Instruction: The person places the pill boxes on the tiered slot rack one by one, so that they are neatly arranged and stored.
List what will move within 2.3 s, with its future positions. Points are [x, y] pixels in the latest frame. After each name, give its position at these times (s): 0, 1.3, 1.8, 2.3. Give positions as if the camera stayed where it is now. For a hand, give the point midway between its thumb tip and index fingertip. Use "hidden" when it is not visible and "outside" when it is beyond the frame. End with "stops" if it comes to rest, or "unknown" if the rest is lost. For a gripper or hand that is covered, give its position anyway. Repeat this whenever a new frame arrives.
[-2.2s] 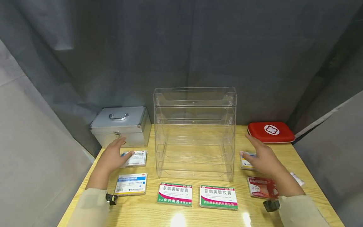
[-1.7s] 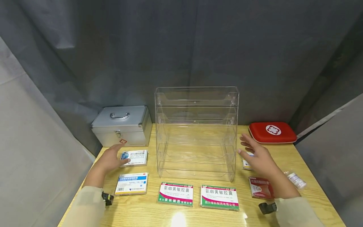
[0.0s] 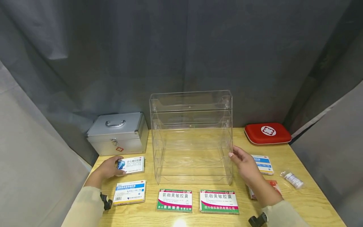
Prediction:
white pill box with blue head picture: [130, 165] [126, 162] [123, 145] [131, 111]
left hand: [131, 164] [120, 159] [114, 145] [122, 114]

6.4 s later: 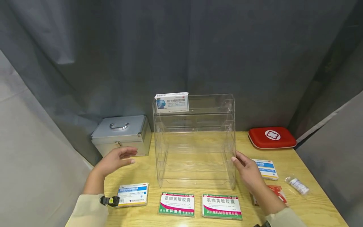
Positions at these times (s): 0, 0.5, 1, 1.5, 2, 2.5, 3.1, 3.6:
white, blue and yellow pill box: [132, 195] [132, 195] [132, 195] [129, 193] [126, 185] [126, 178] [123, 163] [128, 127]
left hand: [142, 153] [134, 184] [132, 190] [131, 190] [127, 180] [124, 173] [119, 162] [121, 128]

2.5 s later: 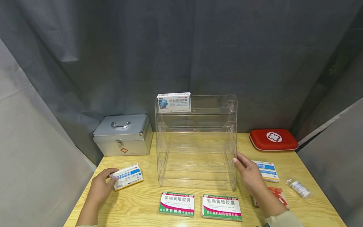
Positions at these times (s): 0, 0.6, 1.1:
white, blue and yellow pill box: [126, 177] [124, 162] [129, 126]
left hand: [125, 172] [120, 161] [123, 127]

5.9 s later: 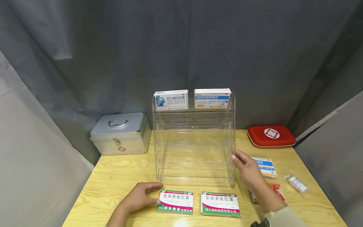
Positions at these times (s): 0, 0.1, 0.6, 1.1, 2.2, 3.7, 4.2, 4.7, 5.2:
white, green and magenta pill box: [175, 202] [175, 202] [176, 202] [176, 203] [176, 204] [178, 159] [183, 130] [189, 115] [186, 115]
left hand: [168, 190] [169, 191] [173, 196] [174, 195] [173, 193] [167, 154] [172, 129] [179, 113] [178, 111]

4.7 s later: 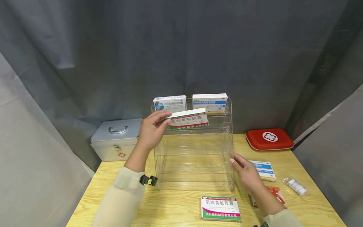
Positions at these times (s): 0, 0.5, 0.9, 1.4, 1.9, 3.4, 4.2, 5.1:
white, green and magenta pill box: [188, 119] [184, 119] [179, 121] [176, 124] stops
left hand: [177, 117] [177, 115] [173, 116] [169, 118] [167, 121] [165, 153] stops
right hand: [235, 154] [235, 155] [234, 154] [235, 154] [235, 155] [235, 154] [263, 164] [266, 166]

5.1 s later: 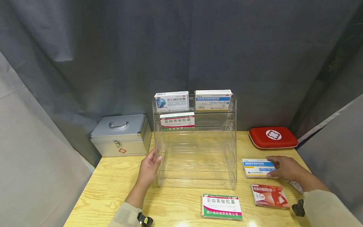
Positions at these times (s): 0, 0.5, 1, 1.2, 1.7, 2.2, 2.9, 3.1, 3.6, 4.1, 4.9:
white, blue and yellow pill box: [260, 168] [261, 167] [263, 166] [267, 162] [260, 131] [226, 107] [212, 116] [212, 117] [213, 119] stops
right hand: [269, 165] [270, 165] [280, 159] [284, 156] [280, 128] [247, 100] [229, 108] [229, 110] [232, 113] [231, 113] [261, 156]

